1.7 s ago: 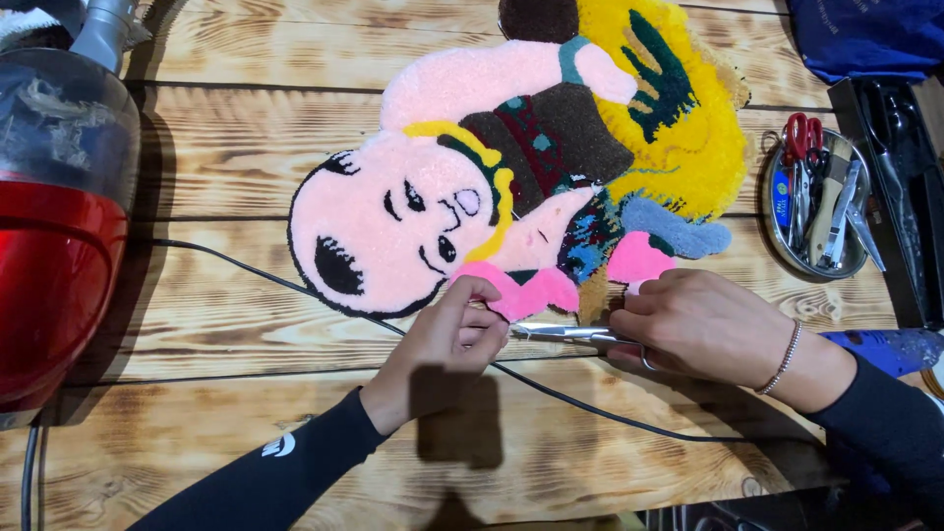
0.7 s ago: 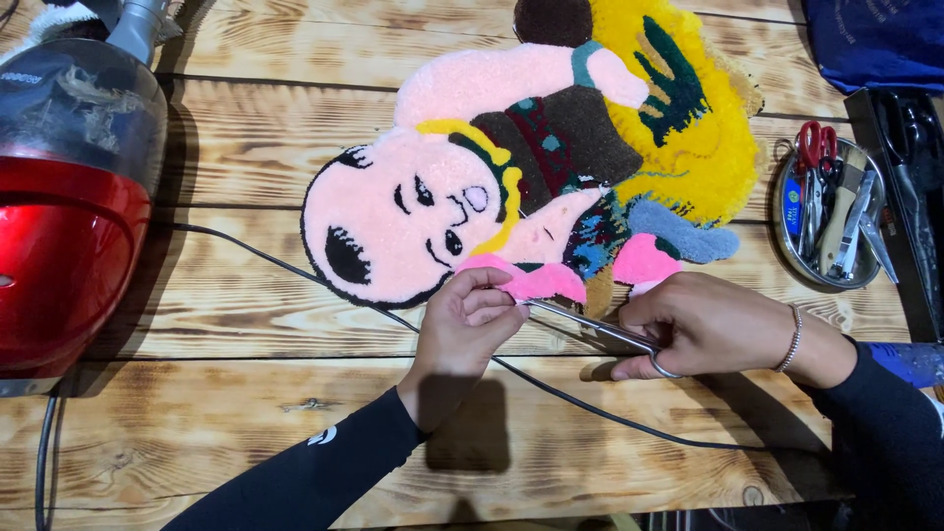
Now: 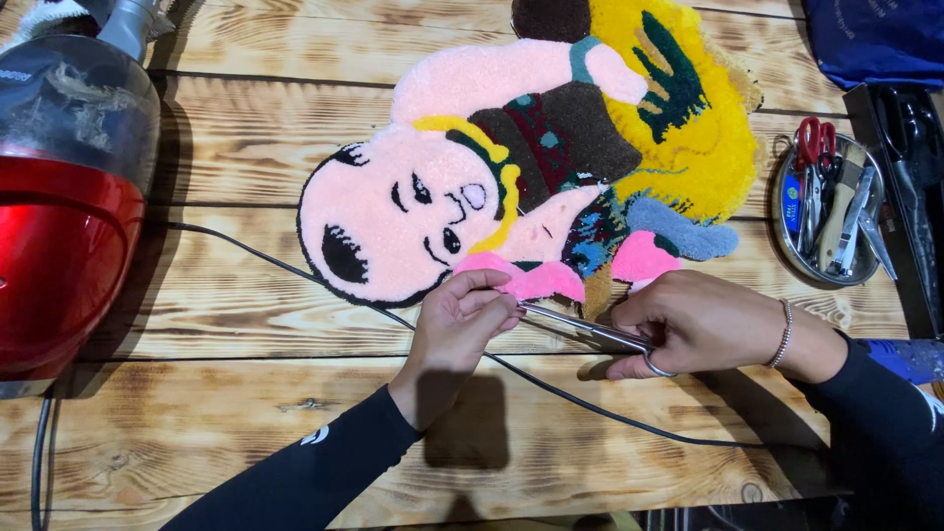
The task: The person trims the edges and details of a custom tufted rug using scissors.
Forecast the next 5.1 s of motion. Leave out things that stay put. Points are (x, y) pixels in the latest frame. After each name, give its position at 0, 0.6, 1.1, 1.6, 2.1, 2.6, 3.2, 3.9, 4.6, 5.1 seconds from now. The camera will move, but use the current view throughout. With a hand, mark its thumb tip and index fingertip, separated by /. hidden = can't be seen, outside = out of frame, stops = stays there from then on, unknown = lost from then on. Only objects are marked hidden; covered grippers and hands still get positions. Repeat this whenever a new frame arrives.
silver metal scissors: (590, 327) (589, 325) (592, 324) (595, 323) (599, 322) (614, 304) (640, 304) (608, 288) stops
left hand: (507, 303)/(509, 282) (505, 301)/(509, 281) (508, 305)/(510, 280) (511, 304)/(510, 279) (515, 307)/(510, 276) (516, 298)/(514, 267) (520, 287)/(514, 270) (523, 288)/(515, 269) (521, 290)/(519, 263) (521, 292)/(521, 263)
right hand: (615, 384)/(648, 345) (609, 379)/(652, 338) (616, 380)/(648, 348) (615, 377)/(666, 337) (620, 375)/(665, 327) (649, 353)/(681, 301) (689, 347)/(702, 296) (642, 334)/(669, 291) (634, 334)/(663, 288) (642, 335)/(668, 295)

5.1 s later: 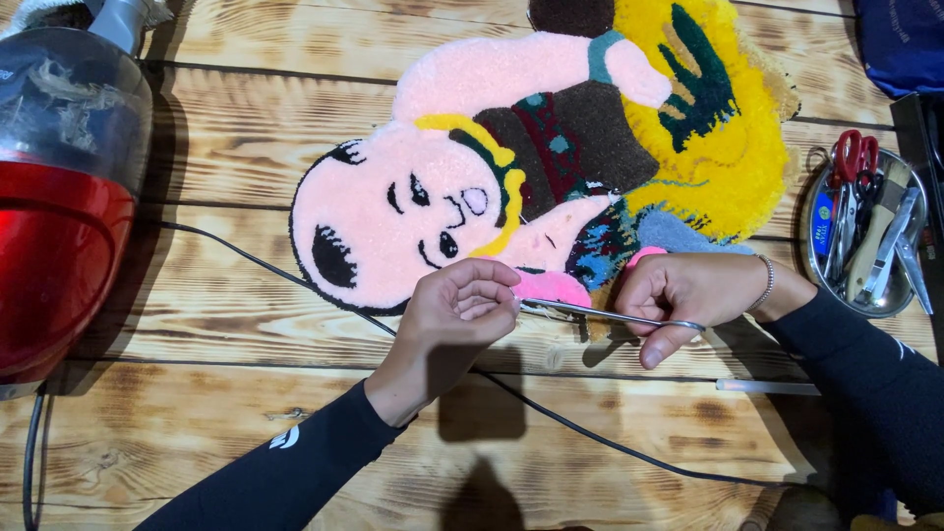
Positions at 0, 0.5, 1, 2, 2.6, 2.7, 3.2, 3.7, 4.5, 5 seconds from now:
right hand: (647, 368)/(678, 326) (642, 368)/(675, 322) (646, 373)/(675, 326) (635, 374)/(673, 329) (640, 379)/(672, 335) (637, 379)/(671, 333) (624, 376)/(668, 331) (629, 383)/(670, 341) (636, 385)/(669, 341) (629, 378)/(670, 336)

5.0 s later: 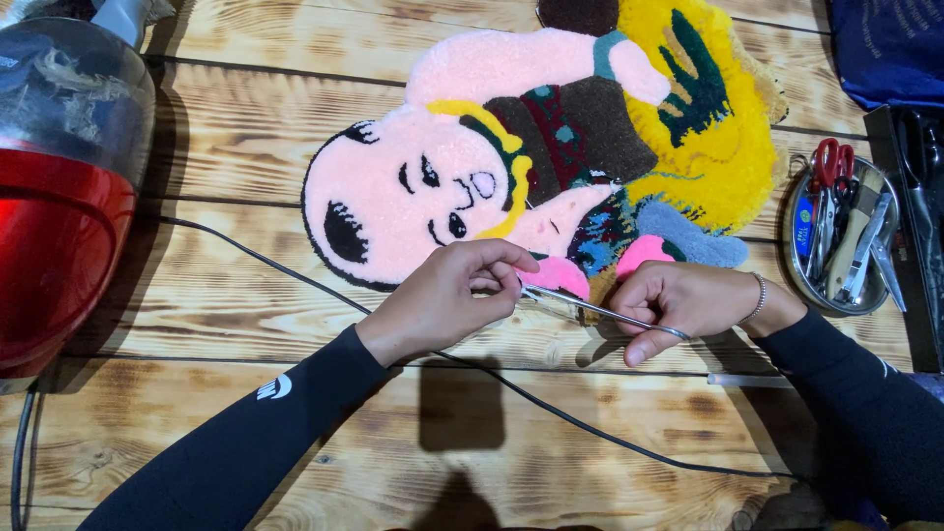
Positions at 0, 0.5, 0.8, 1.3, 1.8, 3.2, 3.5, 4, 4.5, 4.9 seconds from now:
left hand: (516, 301)/(536, 277) (521, 298)/(532, 280) (517, 303)/(534, 281) (515, 302)/(535, 280) (522, 303)/(541, 275) (526, 272)/(543, 261) (527, 273)/(544, 261) (527, 277)/(548, 259) stops
right hand: (630, 363)/(667, 323) (620, 365)/(663, 323) (627, 373)/(661, 340) (614, 381)/(653, 346) (602, 380)/(653, 352) (616, 373)/(665, 346) (609, 366)/(660, 337) stops

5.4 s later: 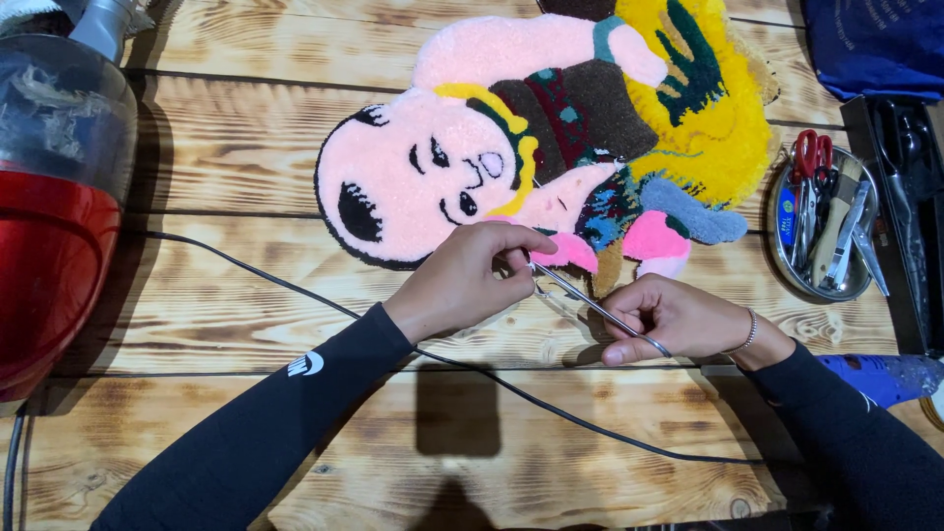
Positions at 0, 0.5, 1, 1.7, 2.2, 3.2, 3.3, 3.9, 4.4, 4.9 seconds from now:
silver metal scissors: (597, 307) (590, 307) (587, 309) (635, 308) (631, 266) (565, 245) (584, 231) (592, 205) (599, 168) (586, 167)
tufted rug with baby design: (559, 131) (560, 128) (559, 128) (560, 137) (569, 142) (575, 141) stops
left hand: (528, 282)/(551, 252) (530, 282)/(553, 251) (530, 284)/(555, 250) (522, 282)/(544, 240) (537, 273)/(562, 250) (561, 258)/(559, 239) (558, 254)/(559, 233) (568, 240)/(564, 221) (567, 232)/(561, 214) (568, 232)/(565, 216)
right hand: (606, 362)/(650, 339) (597, 363)/(653, 335) (592, 365)/(653, 342) (623, 375)/(667, 362) (609, 312)/(633, 292) (572, 267)/(583, 244) (581, 257)/(593, 239) (586, 245)/(608, 227) (585, 222)/(602, 209) (582, 220)/(598, 210)

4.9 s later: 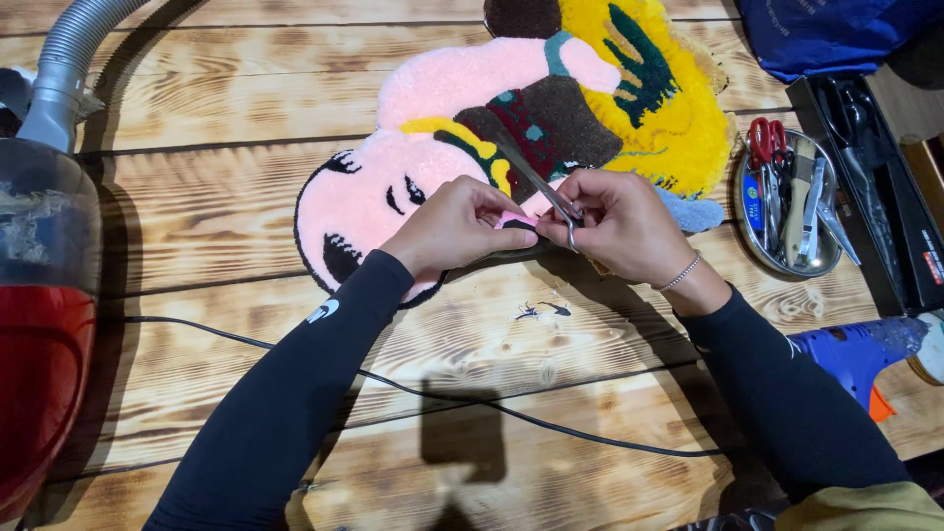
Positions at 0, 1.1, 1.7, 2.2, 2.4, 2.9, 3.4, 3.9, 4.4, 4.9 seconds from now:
silver metal scissors: (537, 181) (587, 271) (585, 271) (585, 270) (587, 276) (586, 276) (588, 279) (586, 277) (587, 278) (589, 270)
left hand: (531, 245)/(527, 230) (536, 252)/(544, 234) stops
right hand: (542, 232)/(556, 220) (602, 337)/(655, 316) (599, 335)/(653, 319) (596, 326)/(640, 324) (597, 338)/(649, 330) (593, 334)/(651, 328) (595, 337)/(659, 333) (592, 331)/(641, 332) (592, 335)/(636, 332) (599, 319)/(640, 329)

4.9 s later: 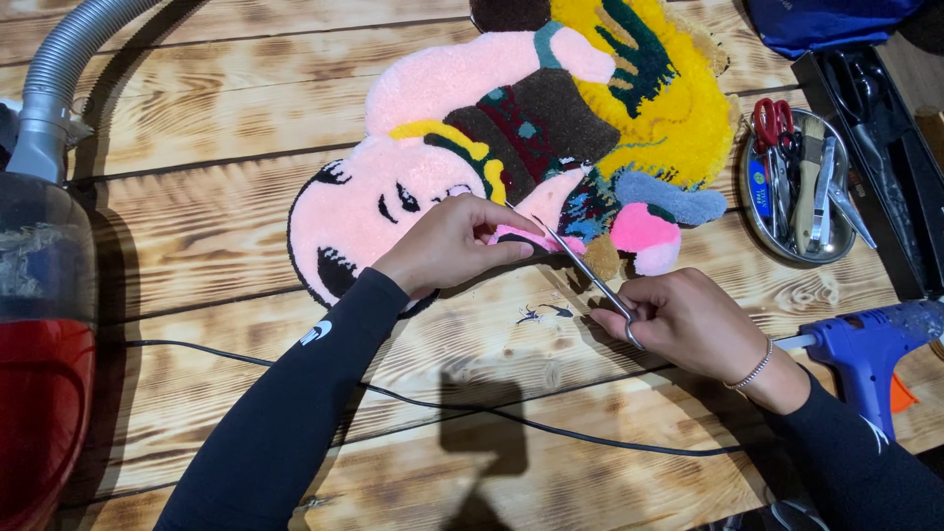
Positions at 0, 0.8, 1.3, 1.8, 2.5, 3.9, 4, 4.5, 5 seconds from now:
silver metal scissors: (586, 270) (585, 283) (579, 285) (579, 285) (578, 286) (563, 161) (554, 177) (541, 187) (597, 223)
tufted rug with baby design: (518, 149) (518, 148) (518, 148) (518, 149) (516, 148) (515, 150) (512, 151) (513, 157) (508, 201)
left hand: (531, 258)/(541, 238) (531, 256)/(543, 235) (531, 255)/(538, 237) (531, 259)/(535, 245) (529, 260)/(529, 247) (526, 262)/(531, 238) (524, 263)/(531, 238) (500, 286)/(499, 246) (510, 297)/(515, 246)
right hand: (598, 320)/(640, 329) (590, 338)/(628, 338) (587, 335)/(628, 337) (588, 335)/(623, 335) (581, 337)/(619, 335) (558, 215)/(563, 221) (552, 228)/(549, 225) (527, 240)/(556, 249) (621, 288)/(629, 270)

